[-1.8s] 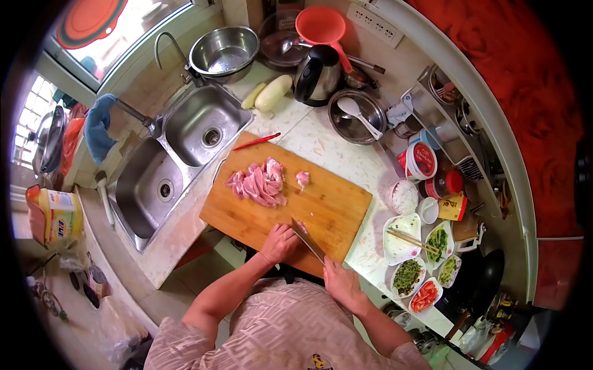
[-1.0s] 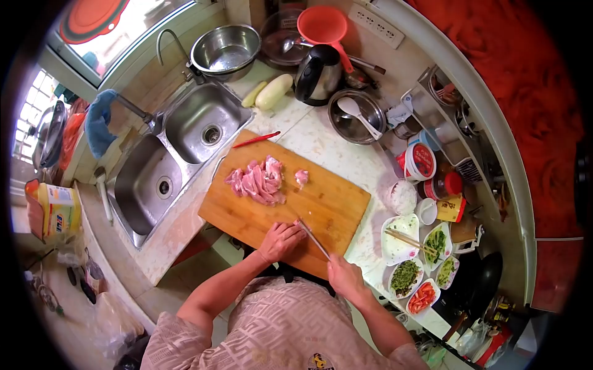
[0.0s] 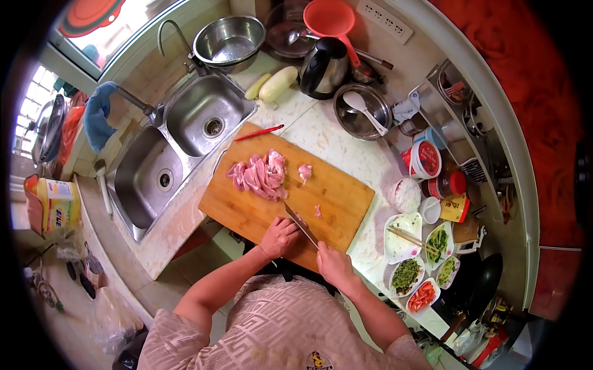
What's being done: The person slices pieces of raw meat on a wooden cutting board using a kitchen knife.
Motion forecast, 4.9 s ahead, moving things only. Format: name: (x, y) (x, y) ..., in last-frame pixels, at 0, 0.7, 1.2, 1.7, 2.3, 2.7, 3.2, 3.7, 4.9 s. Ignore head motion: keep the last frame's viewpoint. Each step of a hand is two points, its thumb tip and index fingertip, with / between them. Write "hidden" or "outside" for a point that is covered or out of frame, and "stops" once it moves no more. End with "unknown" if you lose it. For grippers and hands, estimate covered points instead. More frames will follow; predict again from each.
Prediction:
kitchen knife: (304, 228) (315, 236) (314, 245) (325, 225) (308, 242) (314, 230) (316, 232) (304, 240) (322, 236)
left hand: (296, 237)/(303, 229) (295, 239)/(304, 231) (294, 238)/(300, 231) (297, 238)/(303, 231) (295, 240)/(301, 232) (295, 239)/(303, 231) (293, 240)/(300, 234) (293, 241)/(299, 235) (296, 211)/(297, 208)
right hand: (320, 256)/(324, 253) (326, 259)/(332, 259) (327, 270)/(331, 268) (331, 251)/(337, 251) (321, 271)/(326, 267) (325, 251)/(331, 250) (324, 259)/(329, 259) (315, 263)/(321, 262) (330, 259)/(333, 258)

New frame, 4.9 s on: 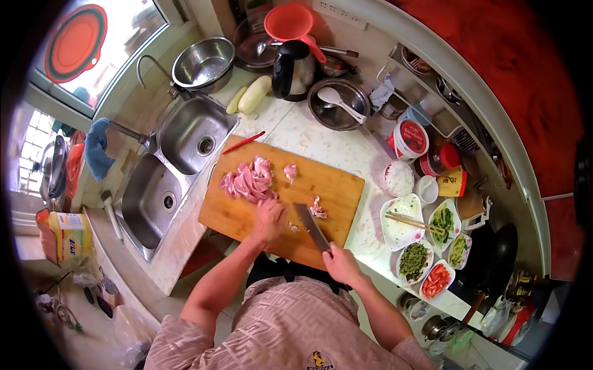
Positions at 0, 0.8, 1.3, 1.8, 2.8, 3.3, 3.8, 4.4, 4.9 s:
kitchen knife: (314, 230) (317, 226) (316, 226) (320, 227) (324, 223) (320, 226) (317, 230) (304, 235) (306, 233)
fatty chunk of raw meat: (291, 172) (285, 197) (282, 205) (295, 220) (281, 209) (295, 224) (295, 226) (296, 224) (300, 224)
left hand: (285, 210)/(286, 207) (285, 194)/(286, 194) (278, 199)/(282, 200) (290, 229)/(289, 211) (283, 213)/(281, 203) (287, 226)/(293, 219) (286, 235)/(292, 224) (290, 240)/(296, 232) (292, 238)/(296, 230)

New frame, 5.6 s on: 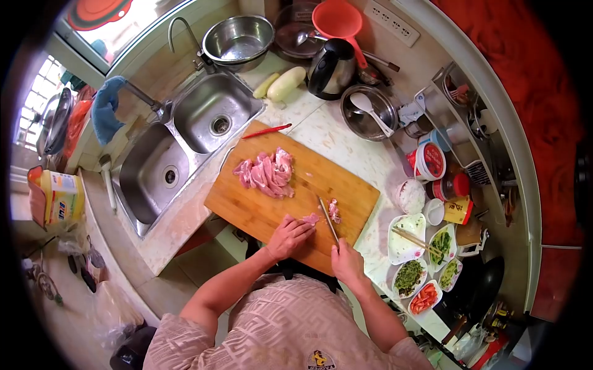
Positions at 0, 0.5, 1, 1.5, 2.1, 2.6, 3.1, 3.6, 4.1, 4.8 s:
kitchen knife: (329, 223) (317, 230) (318, 239) (325, 222) (309, 228) (315, 238) (321, 243) (329, 227) (315, 230) (332, 228)
left hand: (303, 238)/(313, 229) (304, 233)/(310, 225) (303, 233)/(309, 226) (303, 234)/(311, 225) (302, 237)/(309, 227) (298, 237)/(304, 228) (297, 236)/(303, 227) (295, 238)/(305, 226) (300, 236)/(307, 229) (298, 234)/(299, 232)
right hand: (333, 247)/(338, 247) (329, 255)/(334, 253) (331, 264)/(337, 263) (335, 243)/(341, 242) (326, 255)/(331, 253) (332, 262)/(337, 260) (336, 266)/(341, 263) (339, 251)/(345, 251) (331, 251)/(335, 249) (347, 249)/(352, 249)

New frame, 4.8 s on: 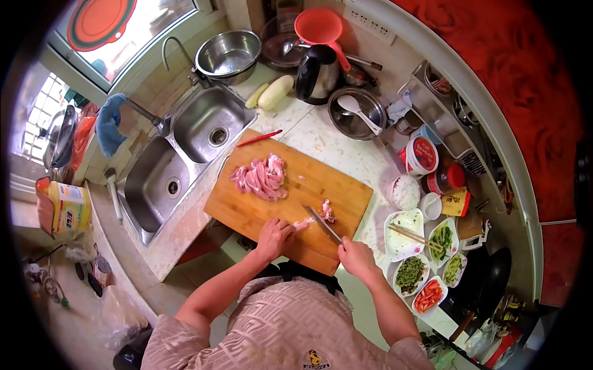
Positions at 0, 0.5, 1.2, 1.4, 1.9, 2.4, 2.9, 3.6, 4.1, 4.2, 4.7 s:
kitchen knife: (325, 227) (321, 235) (333, 224) (324, 229) (319, 233) (329, 230) (307, 243) (304, 238) (310, 246) (311, 245) (289, 226)
left hand: (293, 235)/(293, 232) (301, 232)/(303, 222) (293, 220)/(292, 216) (288, 228)/(292, 217) (283, 231)/(290, 218) (291, 242)/(301, 231) (289, 241)/(294, 232) stops
right hand: (341, 247)/(346, 247) (334, 257)/(339, 257) (337, 248)/(344, 250) (327, 256)/(335, 258) (329, 256)/(335, 255) (335, 253)/(343, 254) (322, 264)/(328, 262) (321, 260)/(326, 259) (327, 267)/(333, 266) (328, 267)/(333, 266) (308, 249)/(310, 244)

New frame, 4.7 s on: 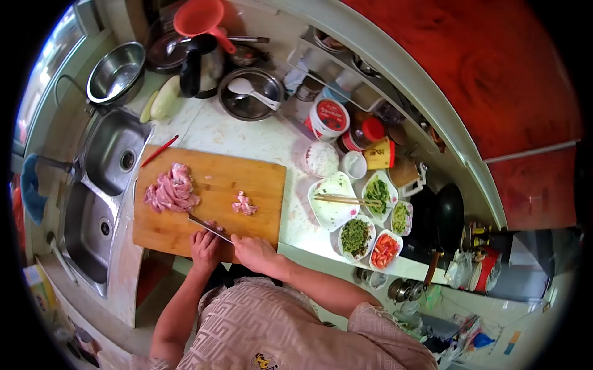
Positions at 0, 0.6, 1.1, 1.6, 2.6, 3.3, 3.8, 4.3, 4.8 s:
kitchen knife: (212, 229) (230, 237) (230, 242) (219, 235) (231, 242) (249, 213) (224, 235) (220, 234) (223, 225)
right hand: (238, 247)/(239, 241) (252, 255)/(256, 253) (255, 261)/(258, 258) (246, 256)/(246, 250) (257, 262)/(260, 258) (260, 237)/(264, 237) (249, 254)/(254, 253) (244, 254)/(244, 249) (245, 245)/(248, 242)

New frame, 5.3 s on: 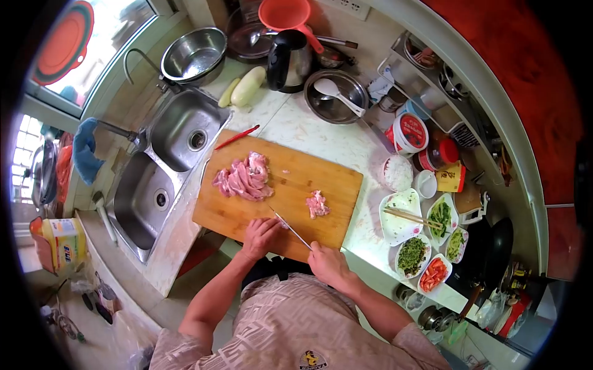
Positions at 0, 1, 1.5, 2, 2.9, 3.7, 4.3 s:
kitchen knife: (292, 230) (283, 228) (291, 236) (292, 239) (284, 231) (283, 234) (308, 222)
left hand: (275, 232)/(279, 224) (275, 232)/(279, 226) (275, 234)/(278, 226) (274, 234)/(278, 225) (274, 234)/(277, 226) (252, 231)/(252, 225) (242, 203)/(244, 200)
right hand: (312, 254)/(316, 252) (304, 251)/(306, 247) (312, 257)/(316, 256) (308, 259)/(311, 255) (304, 254)/(308, 250) (300, 252)/(306, 250) (319, 245)/(325, 249)

